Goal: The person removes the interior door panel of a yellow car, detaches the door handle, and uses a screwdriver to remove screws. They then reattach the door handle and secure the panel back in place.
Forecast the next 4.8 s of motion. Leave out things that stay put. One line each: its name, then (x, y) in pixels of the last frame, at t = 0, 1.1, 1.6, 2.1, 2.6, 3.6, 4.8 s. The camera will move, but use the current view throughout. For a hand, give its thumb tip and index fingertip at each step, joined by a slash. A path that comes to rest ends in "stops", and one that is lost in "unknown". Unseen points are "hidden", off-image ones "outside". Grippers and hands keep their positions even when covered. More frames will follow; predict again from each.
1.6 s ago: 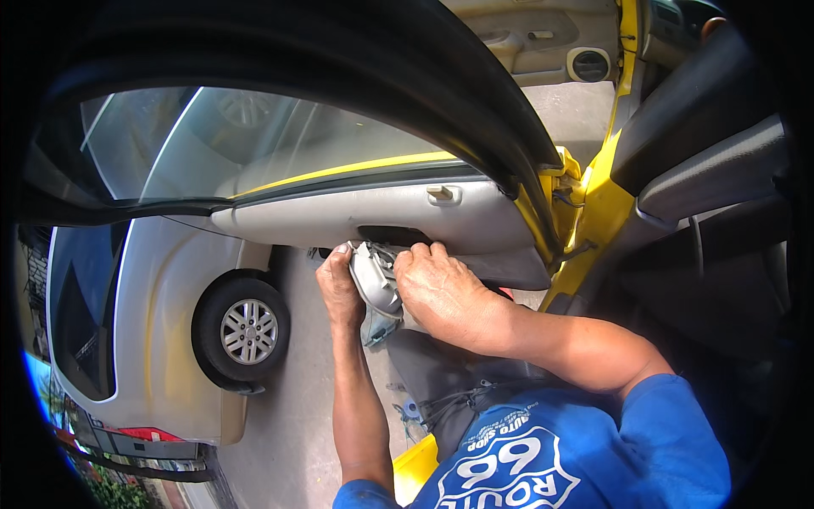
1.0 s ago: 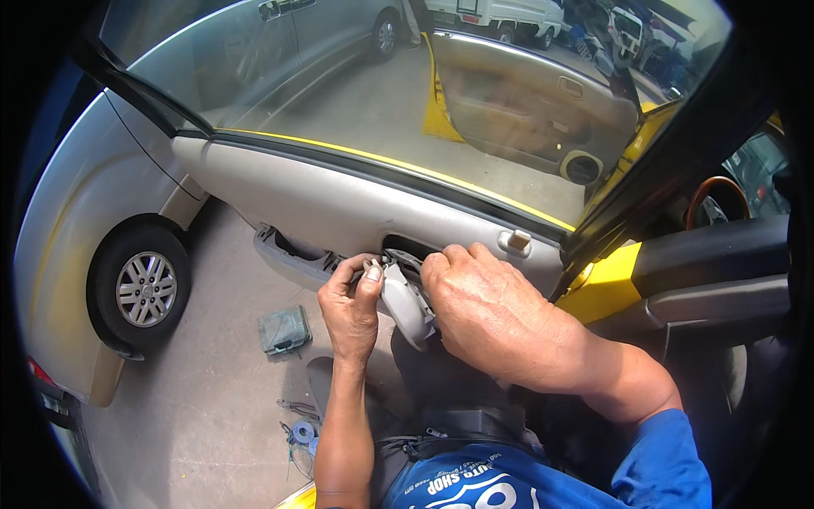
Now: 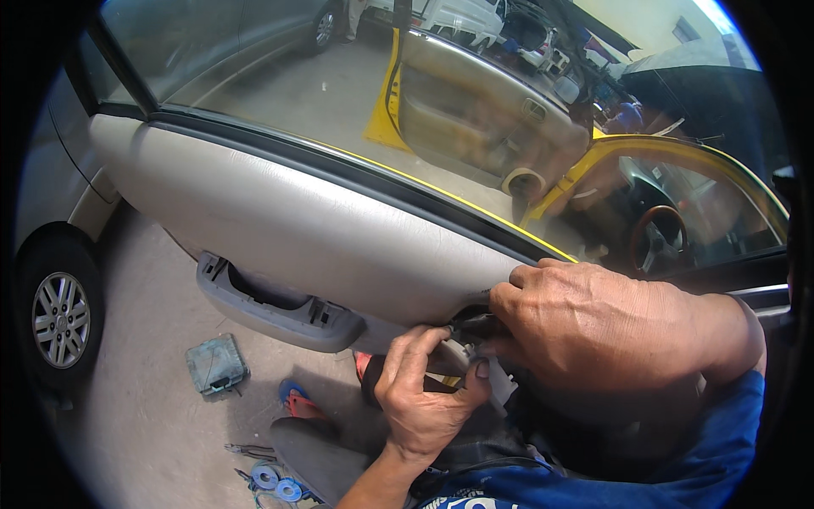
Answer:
gray interior door handle: (483, 372) (470, 362) (481, 359) (484, 355) (486, 356) (484, 352) (460, 307)
left hand: (484, 359)/(444, 337) (513, 374)/(460, 339) (520, 367)/(456, 334) (524, 366)/(463, 335) (525, 366)/(463, 334) (516, 348)/(463, 332) (468, 280)/(410, 301)
right hand: (515, 356)/(532, 331) (517, 367)/(527, 341) (542, 371)/(535, 331) (527, 384)/(532, 338) (530, 384)/(534, 342) (572, 359)/(534, 322) (500, 436)/(501, 435)

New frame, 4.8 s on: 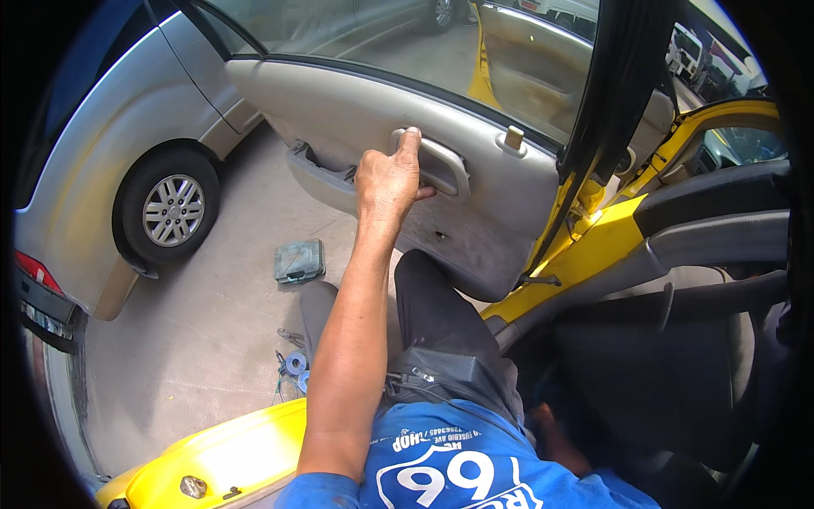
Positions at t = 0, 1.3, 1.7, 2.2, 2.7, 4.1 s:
left hand: (418, 125)/(403, 160) (428, 141)/(394, 156) (404, 144)/(399, 152) (410, 132)/(401, 134) (415, 139)/(406, 141) (414, 135)/(400, 152)
right hand: (527, 412)/(529, 414) (474, 201)/(477, 198) (474, 195)/(486, 208) (469, 161)/(481, 161) (469, 160)/(487, 166) (464, 203)/(474, 200)

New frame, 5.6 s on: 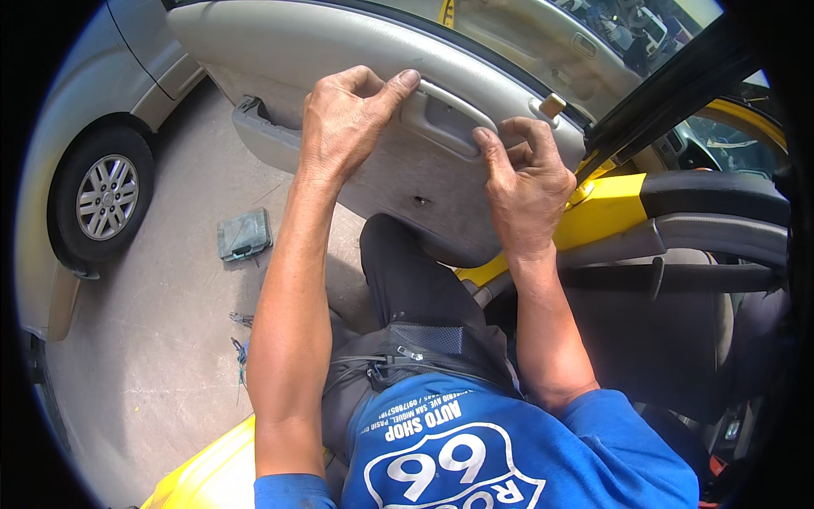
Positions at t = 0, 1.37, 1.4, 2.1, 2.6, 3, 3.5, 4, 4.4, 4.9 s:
gray interior door handle: (446, 121) (448, 125) (447, 124) (447, 117) (435, 109) (446, 115) (427, 103) (461, 110) (455, 108) (464, 112)
left hand: (415, 84)/(386, 107) (396, 121)/(398, 120) (395, 121)/(396, 120) (397, 113)/(393, 117) (405, 114)/(402, 127) (382, 127)/(387, 118) (409, 117)/(399, 125) (387, 120)/(343, 109) (421, 100)/(332, 78) (444, 134)/(414, 87)
right hand: (477, 138)/(499, 138) (482, 172)/(488, 172) (481, 171)/(487, 171) (481, 157)/(497, 173) (416, 120)/(411, 90) (297, 162)/(300, 154) (409, 86)/(386, 61) (519, 179)/(510, 121) (503, 157)/(490, 92) (521, 166)/(513, 116)

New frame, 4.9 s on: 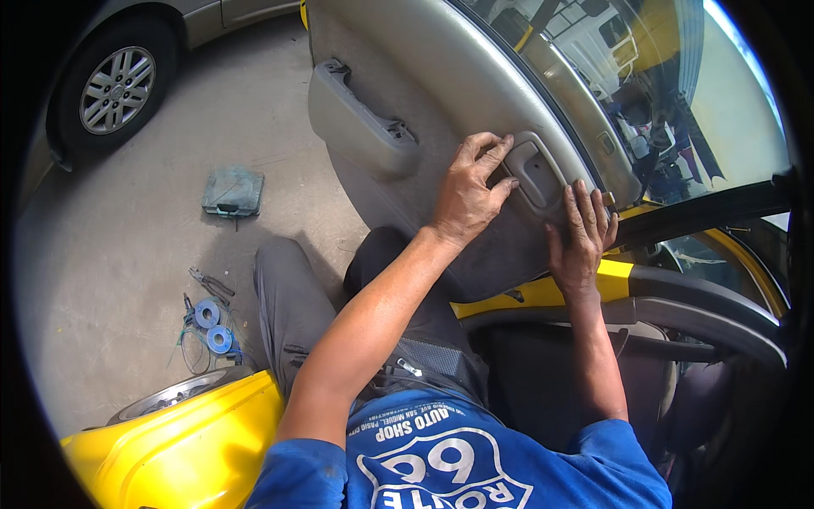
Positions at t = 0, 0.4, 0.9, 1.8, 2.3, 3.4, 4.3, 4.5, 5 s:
gray interior door handle: (534, 174) (532, 176) (531, 175) (505, 148) (488, 132) (440, 88) (530, 175) stops
small metal screw: hidden hidden hidden hidden hidden hidden hidden (431, 261) (477, 336)
left hand: (515, 185)/(516, 140) (508, 168)/(464, 142) (506, 168)/(442, 128) (512, 101)/(528, 92) (487, 89)/(505, 81) (422, 75)/(432, 74) (551, 156)/(545, 125) (453, 234)/(441, 231) (477, 330)/(471, 328)
right hand: (551, 230)/(565, 192) (533, 246)/(544, 242) (451, 312)/(478, 317) (441, 383)/(438, 380) (441, 398)/(442, 392) (422, 393)/(421, 393) (427, 332)/(419, 322) (434, 297)/(436, 275) (480, 341)/(484, 321)

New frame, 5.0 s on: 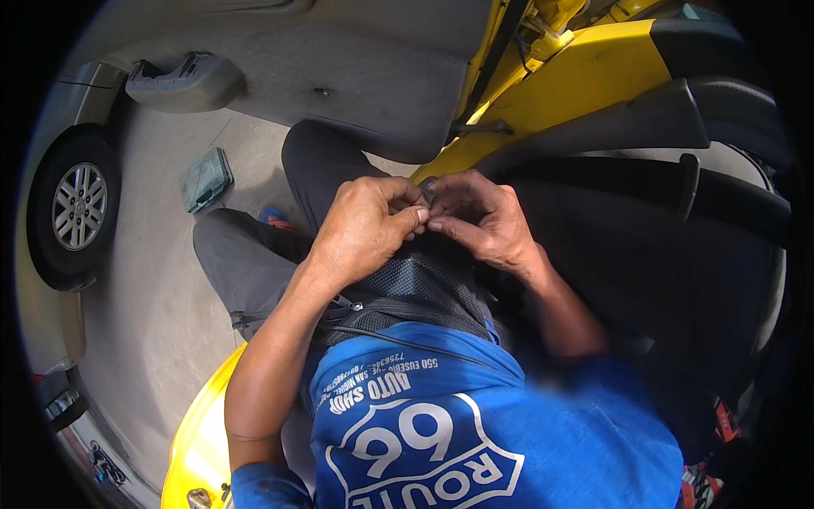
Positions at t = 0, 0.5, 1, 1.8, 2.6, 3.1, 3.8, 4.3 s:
amber-handled screwdriver: hidden (467, 271) (489, 220) (306, 237) (208, 167) (176, 138) (132, 110) (123, 113)
small metal screw: (427, 218) (322, 215) (248, 186) (239, 180) outside outside outside outside
left hand: (418, 211)/(417, 209) (322, 218)/(331, 212) (238, 192)/(255, 178) (220, 177)/(239, 162) outside outside (89, 165)/(146, 167) (83, 179)/(136, 165)
right hand: (435, 223)/(433, 190) (466, 277)/(467, 267) (485, 228)/(482, 216) (321, 245)/(301, 206) (237, 78)/(223, 98) (220, 39)/(191, 56) (198, 26)/(181, 39) (160, 54)/(151, 71)

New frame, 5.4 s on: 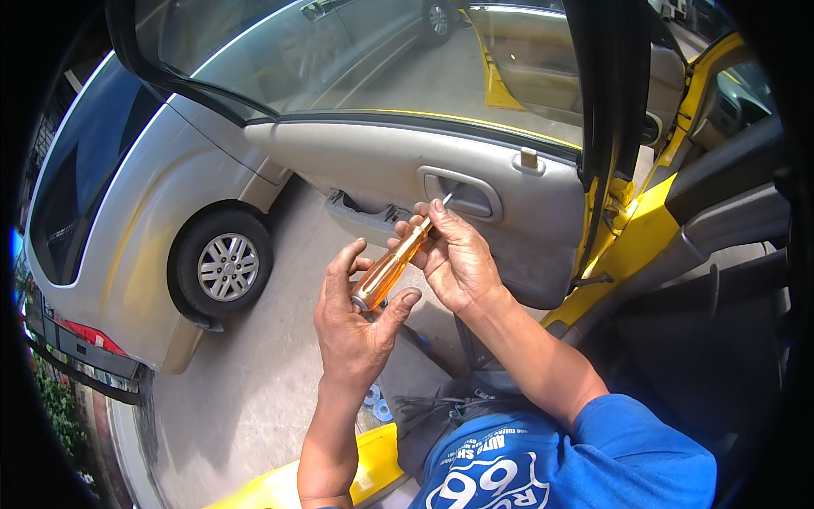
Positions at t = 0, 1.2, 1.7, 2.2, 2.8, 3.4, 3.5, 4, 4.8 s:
amber-handled screwdriver: (401, 255) (401, 235) (404, 241) (401, 239) (400, 252) (413, 245) (415, 238) (409, 248) (410, 242)
left hand: (410, 289)/(369, 249) (380, 266)/(378, 241) (394, 272)/(380, 241) (394, 274)/(383, 231) (381, 247)/(383, 255) (417, 278)/(398, 248) (422, 272)/(398, 231) (420, 284)/(389, 247) (407, 268)/(382, 233)
right hand: (439, 199)/(416, 206) (426, 200)/(411, 207) (423, 201)/(402, 212) (431, 192)/(401, 203) (425, 203)/(394, 214) (442, 195)/(405, 208) (441, 194)/(404, 208) (446, 197)/(405, 214) (443, 192)/(403, 203)

